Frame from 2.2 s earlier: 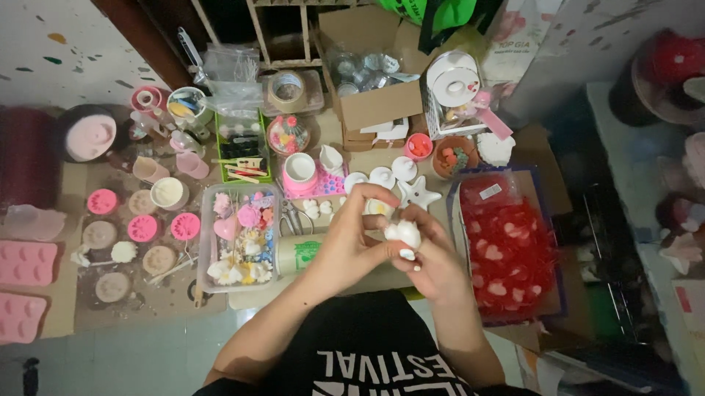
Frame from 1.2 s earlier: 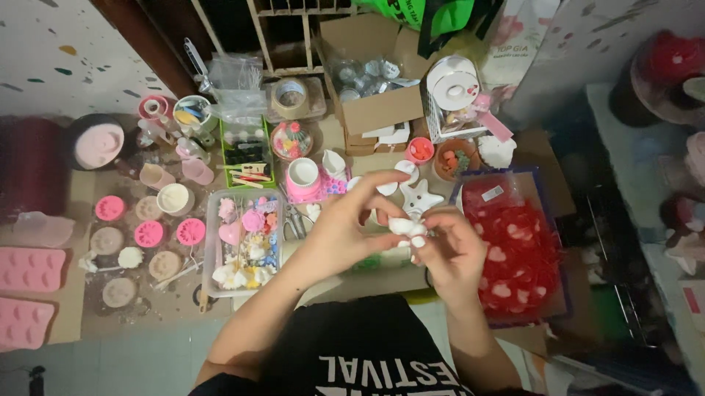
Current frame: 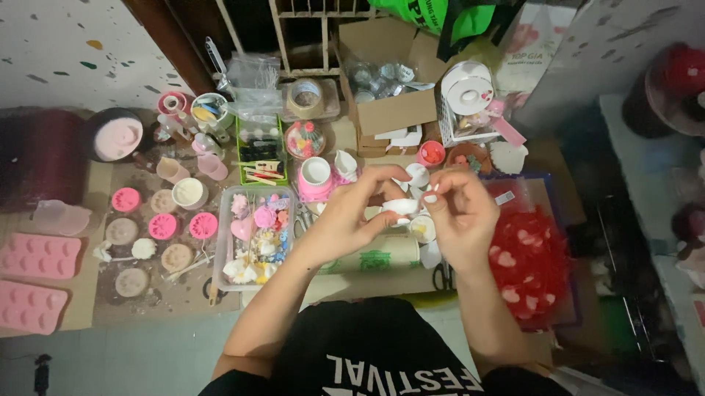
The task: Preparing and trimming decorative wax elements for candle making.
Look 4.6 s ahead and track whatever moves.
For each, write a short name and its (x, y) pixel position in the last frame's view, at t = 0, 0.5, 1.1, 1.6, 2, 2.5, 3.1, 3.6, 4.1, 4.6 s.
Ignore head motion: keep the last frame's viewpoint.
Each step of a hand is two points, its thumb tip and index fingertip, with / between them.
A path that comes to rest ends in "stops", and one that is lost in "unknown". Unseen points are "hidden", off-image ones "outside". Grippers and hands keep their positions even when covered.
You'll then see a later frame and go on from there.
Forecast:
white wax heart: (401, 206) (392, 205) (370, 223) (338, 240) (330, 246) (240, 271) (229, 261) stops
roll of plastic wrap with green print: (367, 255) (367, 255) (367, 255) (367, 255) (367, 255) (367, 255) (357, 271) (345, 279) (354, 272) (354, 270)
left hand: (399, 216)/(405, 176) (388, 214)/(406, 176) (369, 230)/(372, 214) (340, 247)/(336, 232) (335, 251)/(332, 243) (267, 275)/(262, 275) (261, 271)/(249, 264) (301, 286)/(289, 282) (294, 262)/(293, 247) (300, 255)/(300, 253)
right hand: (427, 193)/(438, 190) (405, 196)/(403, 190) (375, 210)/(366, 221) (359, 234)/(348, 236) (350, 242)/(348, 240) (419, 246)/(426, 243) (409, 270)/(405, 262) (387, 273)/(387, 259) (322, 271)/(322, 255) (324, 264)/(328, 250)

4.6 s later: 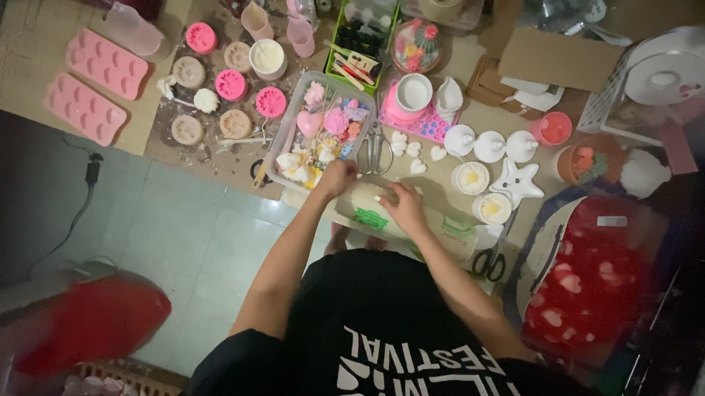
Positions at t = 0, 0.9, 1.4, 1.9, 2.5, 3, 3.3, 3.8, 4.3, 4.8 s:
white wax heart: (418, 167) (415, 166) (410, 166) (459, 163) (432, 137) (377, 161) (373, 164) (373, 168) (378, 165) (402, 131)
left hand: (355, 174)/(355, 172) (372, 166)/(370, 168) (374, 168)/(371, 169) (367, 166)/(366, 168) (373, 167)/(370, 166) (373, 155)/(372, 152) (372, 150)/(372, 149) (372, 147)/(375, 145) (376, 151)/(379, 149) (378, 149)/(380, 148)
right hand: (378, 199)/(388, 185) (411, 172)/(424, 160) (407, 171)/(413, 158) (480, 169)/(469, 140) (441, 144)/(439, 123) (385, 160)/(376, 150) (382, 164)/(374, 153) (387, 169)/(377, 159) (387, 162)/(379, 155) (410, 131)/(409, 125)

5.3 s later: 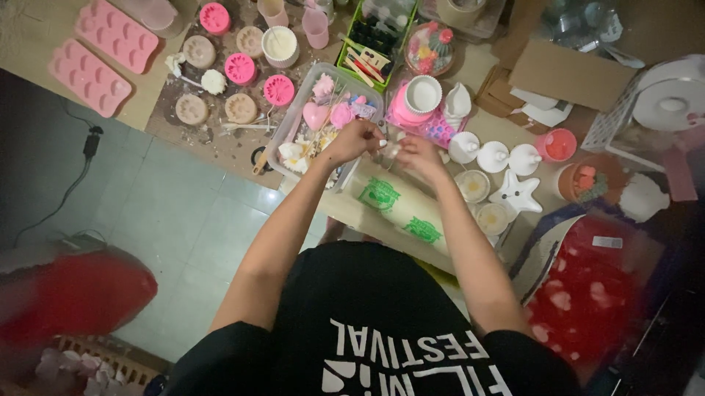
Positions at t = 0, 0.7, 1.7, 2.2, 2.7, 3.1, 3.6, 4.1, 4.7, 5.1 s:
white wax heart: (394, 148) (379, 169) (377, 170) (415, 133) (457, 177) (421, 131) (447, 133) (396, 145) (391, 152) (391, 153)
left hand: (378, 144)/(380, 144) (377, 142)/(377, 141) (377, 143)/(380, 141) (374, 165)/(371, 167) (367, 162)/(367, 165) (386, 140)/(384, 143) (383, 127)/(383, 132) (393, 122)/(394, 124) stops
right hand: (401, 149)/(399, 142) (384, 177)/(379, 161) (396, 165)/(392, 146) (415, 151)/(419, 122) (450, 198)/(473, 159) (421, 142)/(420, 120) (445, 142)/(450, 126) (404, 148)/(397, 137) (407, 148)/(389, 144) (399, 163)/(393, 141)

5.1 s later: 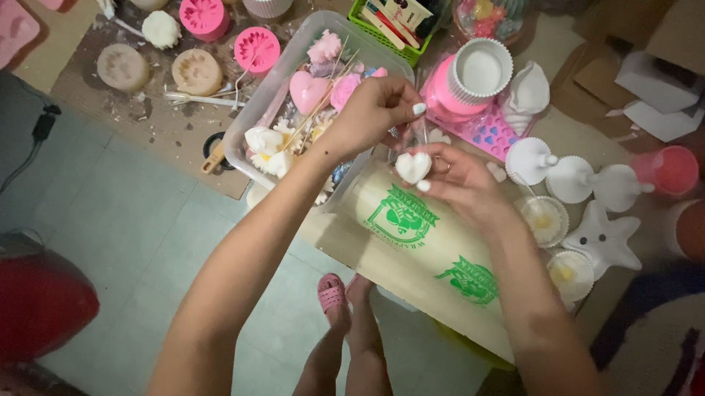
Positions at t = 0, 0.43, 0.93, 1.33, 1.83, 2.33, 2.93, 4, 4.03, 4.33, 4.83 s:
white wax heart: (413, 167) (416, 167) (429, 168) (430, 167) (414, 164) (431, 175) (423, 174) (415, 161) (413, 161) (418, 155) (480, 103)
black-handled scissors: (554, 365) (554, 365) (554, 365) (554, 365) (567, 332) (556, 356) (432, 329) (455, 255) (455, 252) (466, 246) (549, 317)
left hand: (423, 109)/(419, 114) (414, 140)/(419, 140) (418, 164)/(429, 150) (422, 177)/(430, 158) (407, 158)/(412, 148) (430, 170)/(434, 166) (420, 173)/(427, 167) (409, 162)/(417, 155) (409, 161)/(417, 154) (415, 154)/(419, 149) (476, 101)/(481, 104)
right hand: (426, 185)/(418, 148) (414, 186)/(412, 153) (422, 188)/(421, 165) (457, 198)/(477, 171) (531, 352)/(573, 346) (532, 374)/(544, 381) (467, 340)/(394, 345) (465, 290)/(488, 256) (466, 287)/(488, 256) (474, 278)/(491, 248) (541, 317)/(555, 309)

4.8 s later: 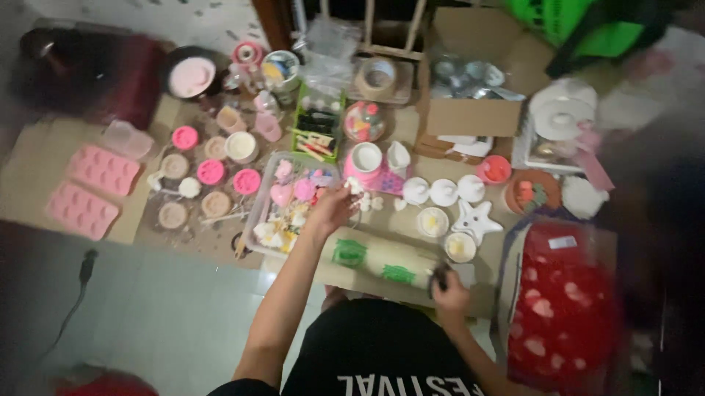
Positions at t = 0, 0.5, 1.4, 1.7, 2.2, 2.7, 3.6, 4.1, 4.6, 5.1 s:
white wax heart: (354, 187) (434, 213) (435, 244) (439, 248) (440, 267) (434, 287) (426, 176) (429, 183) (435, 191) (444, 206)
black-handled scissors: (439, 276) (466, 295) (458, 304) stops
left hand: (351, 187)/(355, 187) (420, 214)/(428, 204) (418, 241)/(431, 231) (430, 243)/(439, 235) (437, 259)/(441, 249) (436, 268)/(449, 257) (420, 183)/(423, 171) (421, 186)/(427, 171) (427, 198)/(434, 182) (438, 213)/(441, 179)
right hand: (433, 277)/(441, 270) (459, 305)/(474, 304) (455, 255)/(461, 258) (446, 248)/(451, 247) (432, 249)/(448, 251) (443, 269)/(457, 269) (453, 201)/(467, 189) (444, 194)/(458, 192) (455, 187)/(459, 187) (446, 207)/(455, 196)

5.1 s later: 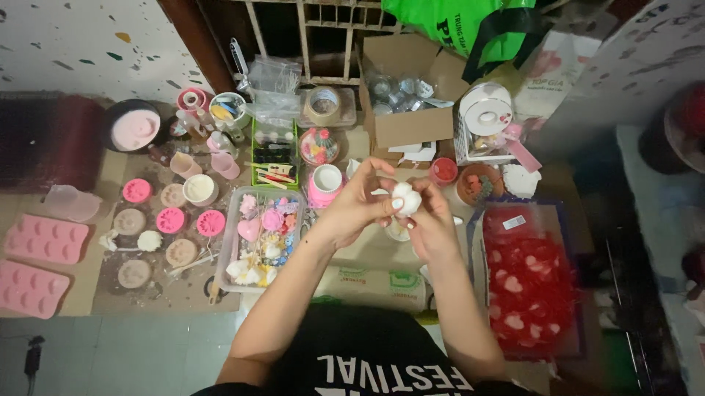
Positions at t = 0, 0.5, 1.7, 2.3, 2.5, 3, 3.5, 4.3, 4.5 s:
white wax heart: (405, 199) (395, 229) (392, 219) (392, 223) (397, 232) (390, 237) (245, 259) hidden hidden
left hand: (400, 204)/(398, 175) (384, 242)/(401, 214) (388, 229)/(391, 212) (381, 224)/(392, 203) (376, 232)/(401, 215) (381, 248)/(389, 233) (254, 258)/(252, 253) (248, 233)/(242, 228) (246, 237)/(237, 231)
right hand: (408, 202)/(414, 190) (405, 224)/(418, 207) (407, 214)/(411, 209) (406, 208)/(400, 210) (405, 220)/(393, 209) (389, 233)/(376, 236) (435, 265)/(436, 263) (421, 277)/(421, 278) (421, 273)/(419, 271)

